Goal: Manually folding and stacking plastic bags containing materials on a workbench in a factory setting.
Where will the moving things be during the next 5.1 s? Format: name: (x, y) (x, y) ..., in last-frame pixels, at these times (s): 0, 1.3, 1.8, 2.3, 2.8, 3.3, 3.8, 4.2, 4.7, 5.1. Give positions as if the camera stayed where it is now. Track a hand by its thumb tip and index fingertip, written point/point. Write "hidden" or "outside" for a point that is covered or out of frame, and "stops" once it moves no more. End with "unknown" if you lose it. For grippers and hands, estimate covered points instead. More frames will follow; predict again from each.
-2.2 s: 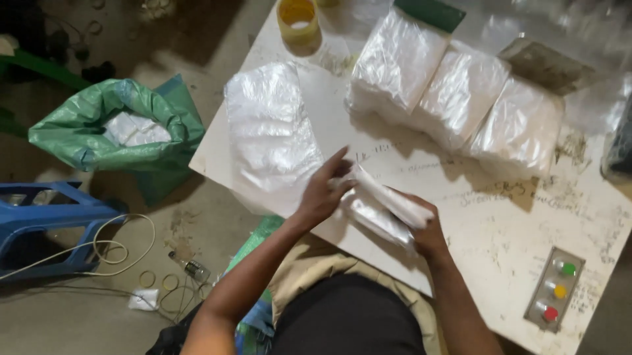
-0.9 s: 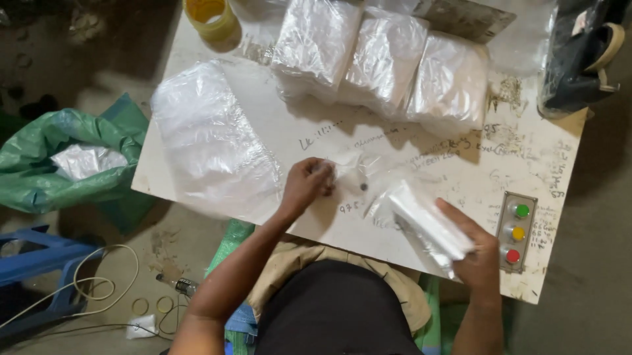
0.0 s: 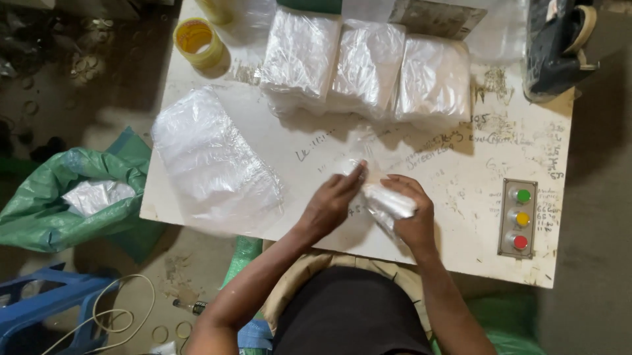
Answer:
folded bundle of clear plastic bags: (387, 202) (369, 189) (361, 200) (370, 241) (370, 249) (352, 185) (360, 180) (370, 187) (440, 152) (432, 75)
single clear plastic bag: (373, 177) (393, 186) (372, 188) (371, 231) (371, 247) (352, 185) (360, 180) (370, 187) (440, 152) (432, 75)
left hand: (346, 187)/(361, 177) (341, 193)/(350, 169) (360, 212)/(352, 190) (372, 208)/(365, 196) (373, 221)/(364, 208) (349, 201)/(345, 193) (375, 200)/(373, 195) (393, 200)/(391, 201) (379, 217)/(372, 180) (364, 199)/(363, 176)
right hand: (373, 210)/(379, 184) (344, 187)/(358, 147) (376, 193)/(381, 170) (385, 203)/(385, 198) (374, 223)/(385, 220) (630, 59)/(612, 65) (552, 130)/(546, 122) (391, 194)/(394, 209) (444, 144)/(460, 133) (427, 65)/(461, 28)

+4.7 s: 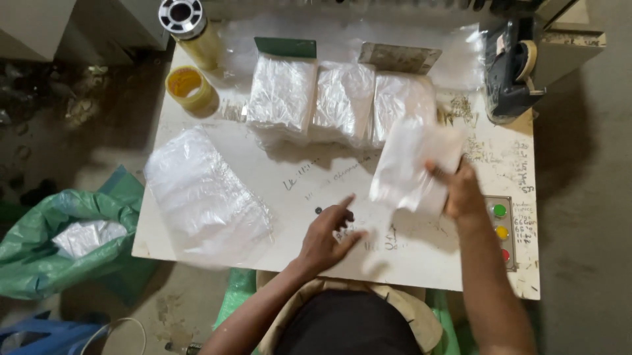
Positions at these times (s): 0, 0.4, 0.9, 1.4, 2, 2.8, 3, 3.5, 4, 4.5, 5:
folded bundle of clear plastic bags: (417, 168) (402, 99) stops
single clear plastic bag: (417, 168) (402, 99) stops
bundle of clear plastic bags: hidden hidden (280, 27) (280, 27) (280, 27) (280, 27) (280, 27) (279, 23) (296, 35) (203, 23) (277, 197)
bundle of clear plastic bags: hidden hidden (420, 31) (420, 31) (420, 31) (420, 31) (420, 31) (417, 34) (425, 31) (455, 49) (465, 154)
left hand: (364, 232)/(355, 197) (351, 217)/(349, 194) (350, 214)/(349, 194) (347, 213)/(346, 199) (213, 103)/(225, 106) (198, 16)/(240, 53) (198, 9)/(243, 34) (198, 14)/(241, 35) (228, 13)/(251, 36) (221, 43)/(198, 50) (264, 213)/(262, 190)
right hand: (418, 160)/(432, 149) (396, 91)/(422, 58) (481, 99)/(476, 99) (453, 152)/(454, 148) (452, 152)/(453, 148) (485, 88)/(484, 92) (483, 71)/(487, 79) (485, 56)/(479, 68) (454, 32)/(467, 43) (470, 81)/(484, 69) (415, 218)/(417, 175)

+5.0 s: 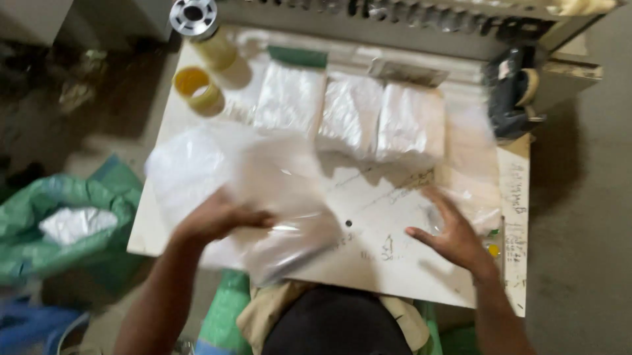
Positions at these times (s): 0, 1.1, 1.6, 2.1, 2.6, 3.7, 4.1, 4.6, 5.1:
bundle of clear plastic bags: (281, 207) (343, 206) (338, 208) (352, 225) (409, 231) (385, 228) (381, 221) (350, 203) (331, 200)
single clear plastic bag: hidden hidden hidden (207, 190) (280, 206) (349, 217) (359, 211) (346, 198) (330, 197)
left hand: (269, 223)/(267, 199) (321, 217)/(321, 227) (324, 216)/(314, 210) (244, 221)/(235, 218) (297, 209)/(300, 202) (338, 229)/(337, 220) (342, 230)/(350, 224) (368, 248)/(371, 246) (365, 268)/(366, 271)
right hand: (416, 236)/(420, 194) (371, 242)/(379, 220) (340, 220)/(340, 209) (346, 238)/(346, 212) (405, 254)/(414, 236) (370, 260)/(377, 234) (376, 228)/(377, 212) (371, 232)/(370, 232) (356, 205)/(346, 214)

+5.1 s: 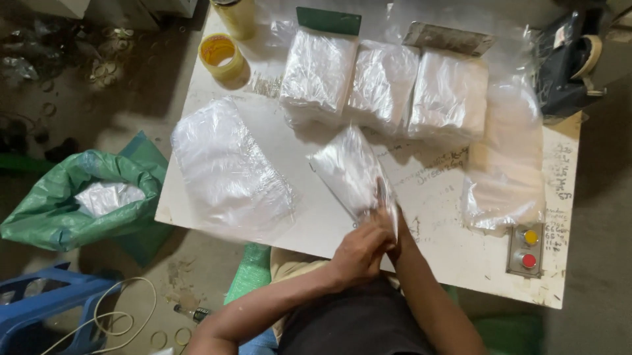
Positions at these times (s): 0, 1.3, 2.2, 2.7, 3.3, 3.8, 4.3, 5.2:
bundle of clear plastic bags: (355, 177) (354, 188) (359, 184) (344, 194) (344, 194) (344, 194) (339, 197) (342, 229)
bundle of clear plastic bags: (506, 158) (506, 158) (536, 194) (395, 301) (366, 271) (344, 185) (339, 188) (354, 210)
single clear plastic bag: (354, 176) (366, 190) (369, 185) (367, 190) (367, 190) (367, 190) (369, 193) (343, 229)
left hand: (390, 247)/(391, 250) (339, 186)/(333, 159) (454, 231)/(437, 170) (367, 273)/(373, 295) (327, 219)/(372, 252) (324, 203)/(311, 179) (345, 194)/(336, 163) (274, 204)/(266, 196)
right hand: (381, 183)/(369, 194) (357, 207)/(371, 165) (488, 246)/(495, 228) (417, 307)/(372, 271) (381, 277)/(375, 258) (357, 208)/(368, 186) (327, 194)/(331, 168) (360, 228)/(358, 205)

